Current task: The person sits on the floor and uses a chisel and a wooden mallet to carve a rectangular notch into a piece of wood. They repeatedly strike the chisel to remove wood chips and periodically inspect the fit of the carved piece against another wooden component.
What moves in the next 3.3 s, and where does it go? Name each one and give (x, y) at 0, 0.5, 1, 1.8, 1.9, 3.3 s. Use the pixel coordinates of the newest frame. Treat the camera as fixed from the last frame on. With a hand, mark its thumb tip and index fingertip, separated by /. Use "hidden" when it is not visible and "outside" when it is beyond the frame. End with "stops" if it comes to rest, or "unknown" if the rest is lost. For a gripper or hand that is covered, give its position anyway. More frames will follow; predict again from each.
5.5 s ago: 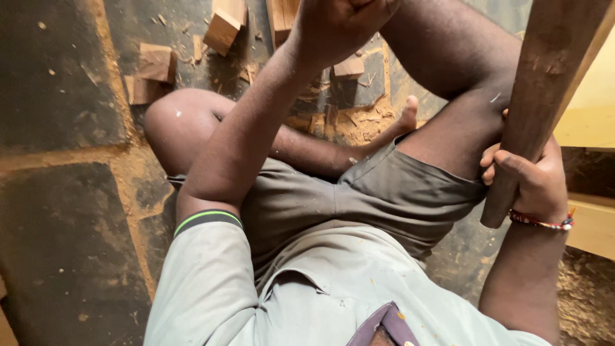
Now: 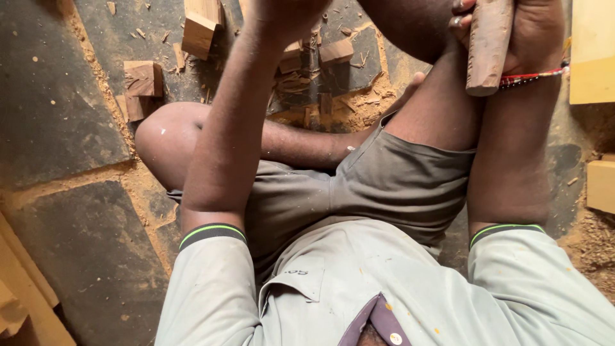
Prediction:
wooden club mallet: (491, 34) (502, 47) (481, 24) outside outside (492, 5)
right hand: outside outside/(499, 3) outside outside stops

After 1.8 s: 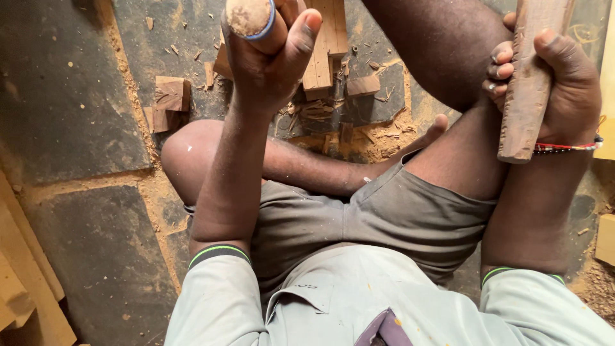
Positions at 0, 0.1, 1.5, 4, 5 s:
wooden-handled chisel with blue band: (258, 24) (256, 21) (251, 14) outside (296, 15)
wooden club mallet: (533, 62) (531, 63) (524, 69) hidden (601, 47)
left hand: (314, 19)/(292, 30) (310, 15)/(290, 31) (298, 8)/(278, 10) outside outside
right hand: (545, 43)/(513, 36) (543, 41)/(512, 36) (532, 55)/(513, 40) unknown

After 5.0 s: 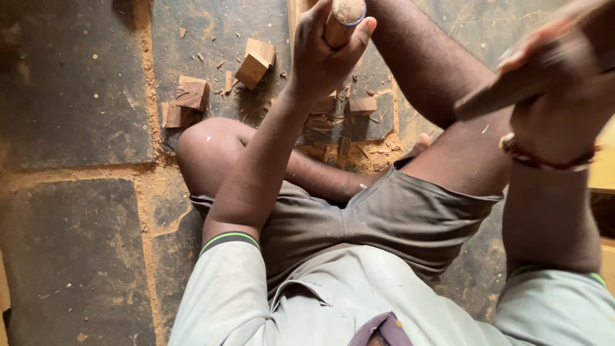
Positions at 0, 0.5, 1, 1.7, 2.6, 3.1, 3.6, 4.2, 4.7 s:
wooden-handled chisel with blue band: (340, 29) (349, 28) (356, 36) (288, 41) (206, 79) stops
wooden club mallet: (548, 65) hidden hidden (497, 39) (485, 36) (497, 28) (532, 20) (510, 48) (493, 42)
left hand: (365, 22)/(353, 13) (375, 25)/(363, 13) (381, 31)/(367, 22) (294, 8)/(290, 1) (238, 65)/(228, 45) (251, 49)/(248, 26) (304, 72)/(303, 38) (312, 60)/(296, 31) (312, 42)/(294, 30)
right hand: (516, 46)/(539, 34) (518, 24)/(542, 9) unknown

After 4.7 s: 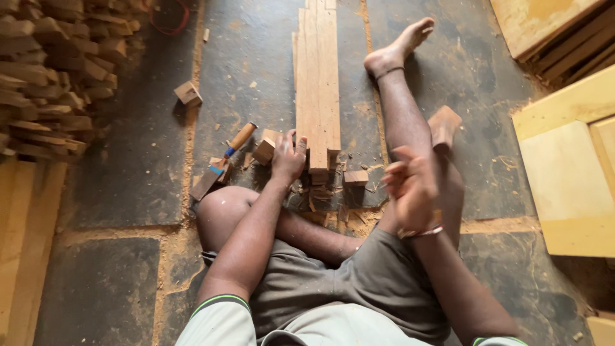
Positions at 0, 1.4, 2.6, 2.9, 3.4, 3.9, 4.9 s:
wooden plank with tenon end: (318, 82) (316, 104) (334, 111) (333, 112) (316, 124) (321, 137) (321, 124)
left hand: (305, 139)/(294, 131) (324, 154)/(308, 124) (317, 151)/(313, 125) (321, 152)/(316, 128) (317, 143)/(297, 118) (312, 142)/(294, 110) (309, 139)/(297, 138)
right hand: (422, 153)/(401, 152) (340, 149)/(346, 130) (335, 140)/(337, 124) (330, 136)/(342, 116) (327, 143)/(338, 119) (326, 138)/(336, 126) (321, 144)/(326, 134)

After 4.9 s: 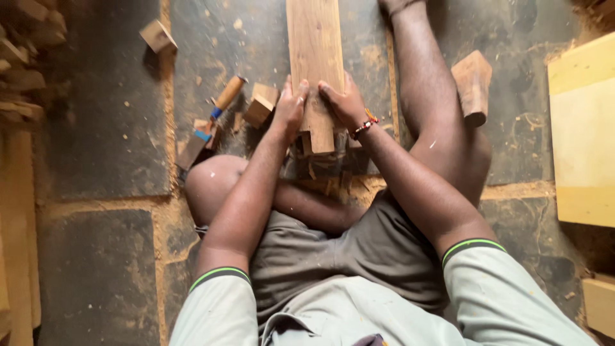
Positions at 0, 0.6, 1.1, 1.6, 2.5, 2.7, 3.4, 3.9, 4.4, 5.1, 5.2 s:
wooden-handled chisel with blue band: (212, 120) (212, 120) (203, 124) (222, 118) (318, 118) (314, 69) (324, 63) (336, 73) (328, 71) (333, 70) (333, 71)
wooden club mallet: (472, 86) (472, 86) (462, 79) (522, 92) (506, 161) (477, 119) (470, 98) (459, 104) (461, 107) (455, 106) (454, 107)
wooden plank with tenon end: (315, 53) (302, 90) stops
left hand: (303, 81)/(288, 77) (208, 86)/(183, 64) (220, 116)/(212, 99) (231, 94)/(228, 78) (328, 79)/(316, 91) (336, 60)/(334, 48) (356, 78)/(355, 54) (374, 85)/(366, 44) (370, 75)/(356, 50) (373, 79)/(363, 46) (372, 79)/(362, 47)
right hand: (318, 87)/(324, 72) (564, 95)/(549, 82) (475, 71)/(471, 68) (519, 110)/(555, 78) (517, 143)/(504, 104) (477, 122)/(467, 99) (459, 129)/(459, 104) (455, 124)/(460, 100) (453, 123)/(457, 99) (446, 127)/(452, 102) (446, 127)/(452, 102)

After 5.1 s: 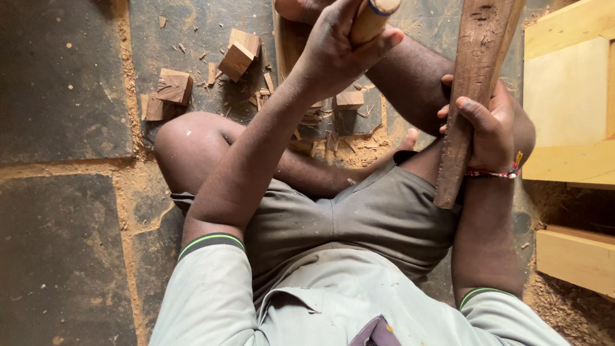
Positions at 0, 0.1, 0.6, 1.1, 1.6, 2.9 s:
wooden club mallet: (475, 77) (475, 78) (472, 82) (470, 78) (472, 78) (591, 20)
left hand: (401, 38)/outside (400, 38)/outside (395, 40)/(389, 8) (397, 49)/(396, 10) (392, 44)/outside (393, 36)/(387, 12)
right hand: (462, 100)/(467, 73) (463, 100)/(467, 73) (461, 101)/(465, 74) (464, 98)/(467, 71) (463, 98)/(462, 73) (546, 25)/outside

